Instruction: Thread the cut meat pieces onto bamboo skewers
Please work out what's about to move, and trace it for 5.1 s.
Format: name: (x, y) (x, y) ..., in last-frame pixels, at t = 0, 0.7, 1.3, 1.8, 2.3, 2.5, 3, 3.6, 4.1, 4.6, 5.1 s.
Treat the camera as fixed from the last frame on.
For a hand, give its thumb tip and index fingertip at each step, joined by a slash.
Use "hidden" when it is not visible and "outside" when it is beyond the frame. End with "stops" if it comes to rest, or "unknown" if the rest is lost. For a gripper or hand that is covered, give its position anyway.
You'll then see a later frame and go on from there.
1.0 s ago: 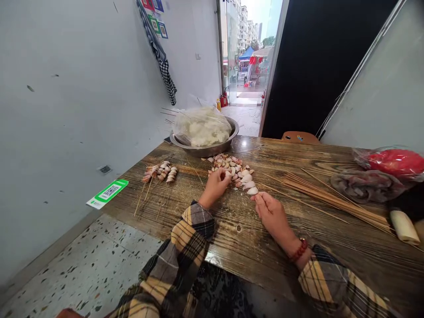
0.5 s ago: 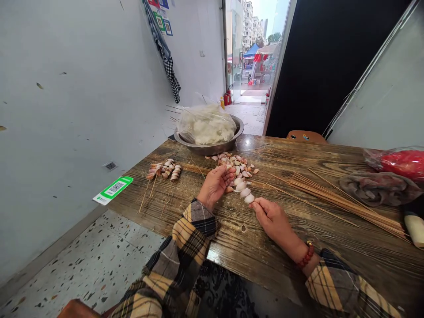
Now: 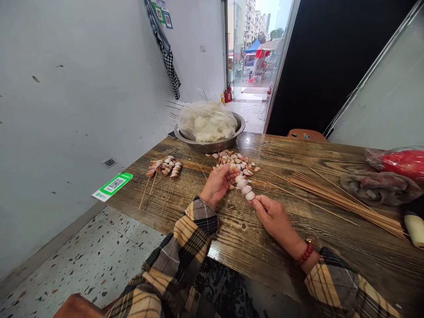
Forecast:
bamboo skewer loaded with meat: (246, 191) (247, 191) (248, 192) (247, 191) (247, 191) (247, 191) (248, 190) (248, 185) (242, 179) (237, 182) (234, 183)
cut meat piece: (233, 167) (234, 168) (236, 172) (236, 170) (236, 171) (236, 171) (241, 174) (240, 168) (232, 165) (229, 168) (228, 171)
left hand: (231, 164)/(234, 168) (233, 164)/(234, 168) (235, 167)/(236, 170) (233, 164)/(238, 171) (234, 166)/(237, 174) (235, 167)/(237, 174) (242, 170)/(240, 179) (240, 167)/(243, 173) (230, 162)/(234, 167) (226, 164)/(236, 168) (227, 166)/(235, 169)
right hand: (254, 201)/(251, 209) (254, 200)/(252, 210) (255, 201)/(253, 211) (255, 201)/(252, 209) (254, 202)/(253, 211) (255, 202)/(253, 211) (255, 201)/(251, 209) (254, 197)/(249, 203) (252, 199)/(247, 201) (248, 202)/(245, 202) (243, 203)/(242, 203)

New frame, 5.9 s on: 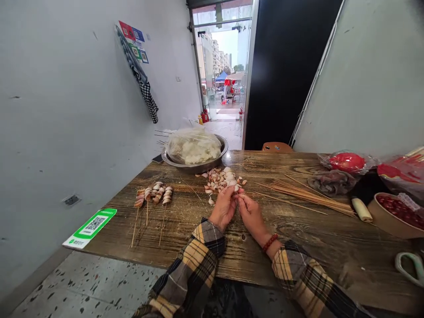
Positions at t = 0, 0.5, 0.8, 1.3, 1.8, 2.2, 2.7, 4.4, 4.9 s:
bamboo skewer loaded with meat: (233, 184) (231, 182) (230, 182) (230, 183) (230, 182) (227, 185) (227, 184) (223, 192) (220, 194)
left hand: (237, 187)/(238, 188) (235, 186)/(236, 187) (234, 186)/(234, 187) (234, 186)/(234, 189) (234, 185)/(235, 188) (228, 182)/(231, 183) (231, 182)/(233, 185) unknown
right hand: (239, 198)/(232, 198) (238, 198)/(230, 194) (237, 199)/(229, 194) (236, 198)/(229, 194) (236, 198)/(230, 195) (234, 200)/(227, 197) (234, 201)/(227, 194) (231, 204)/(223, 205) (228, 207)/(221, 207)

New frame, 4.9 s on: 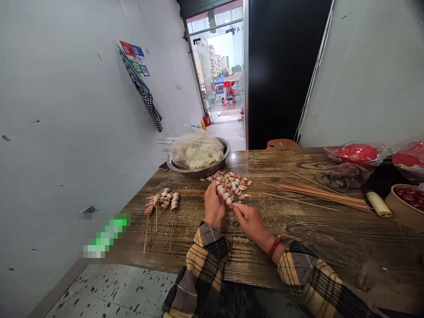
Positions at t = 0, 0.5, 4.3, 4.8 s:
bamboo skewer loaded with meat: (225, 196) (226, 197) (176, 201) (176, 201)

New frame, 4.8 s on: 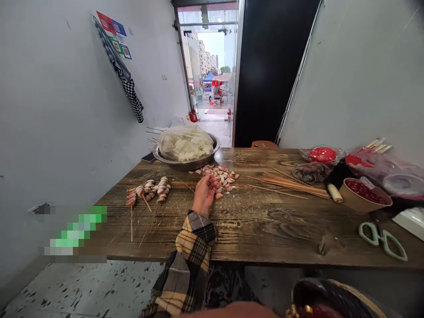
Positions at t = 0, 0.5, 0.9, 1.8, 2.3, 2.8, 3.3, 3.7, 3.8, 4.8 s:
thin bamboo skewer: (275, 191) (275, 191) (268, 187) (268, 187) (270, 188) (271, 193) (262, 196) (263, 191) (263, 193) (266, 193)
left hand: (211, 177)/(212, 176) (211, 176)/(213, 175) (210, 175)/(211, 175) (220, 182)/(219, 181) (237, 187)/(238, 187) (243, 188)/(241, 193) (212, 189)/(213, 192) (219, 192)/(216, 190) (220, 192)/(217, 191) (225, 193)/(222, 193)

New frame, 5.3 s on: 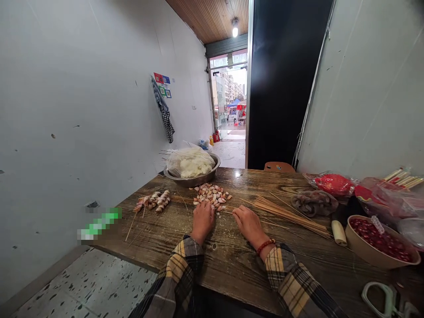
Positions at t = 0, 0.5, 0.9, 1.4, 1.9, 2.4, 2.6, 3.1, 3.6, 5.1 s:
left hand: (212, 208)/(212, 209) (220, 203)/(223, 206) (221, 205)/(225, 206) (222, 205)/(226, 206) (225, 206)/(226, 207) (225, 206)/(227, 208) (223, 205)/(228, 208) (217, 202)/(221, 206) (219, 202)/(223, 205) unknown
right hand: (234, 213)/(233, 216) (235, 212)/(230, 208) (234, 214)/(228, 209) (234, 215)/(227, 209) (234, 215)/(227, 211) (234, 215)/(227, 211) (233, 215)/(228, 214) stops

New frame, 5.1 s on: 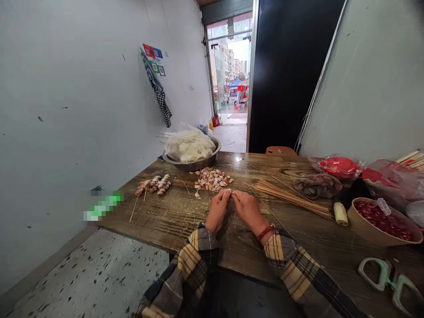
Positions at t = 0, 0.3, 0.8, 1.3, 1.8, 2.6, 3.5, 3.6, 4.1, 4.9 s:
thin bamboo skewer: (240, 195) (243, 186) (241, 188) (236, 196) stops
cut meat piece: hidden (238, 185) (235, 185) (230, 194) stops
cut meat piece: (225, 201) (225, 201) (224, 198) (214, 188) (215, 190) (216, 190) (216, 188) (216, 188) stops
right hand: (233, 195)/(229, 197) (241, 189)/(237, 190) (239, 190)/(236, 192) (234, 197)/(230, 197) (233, 200)/(230, 201) stops

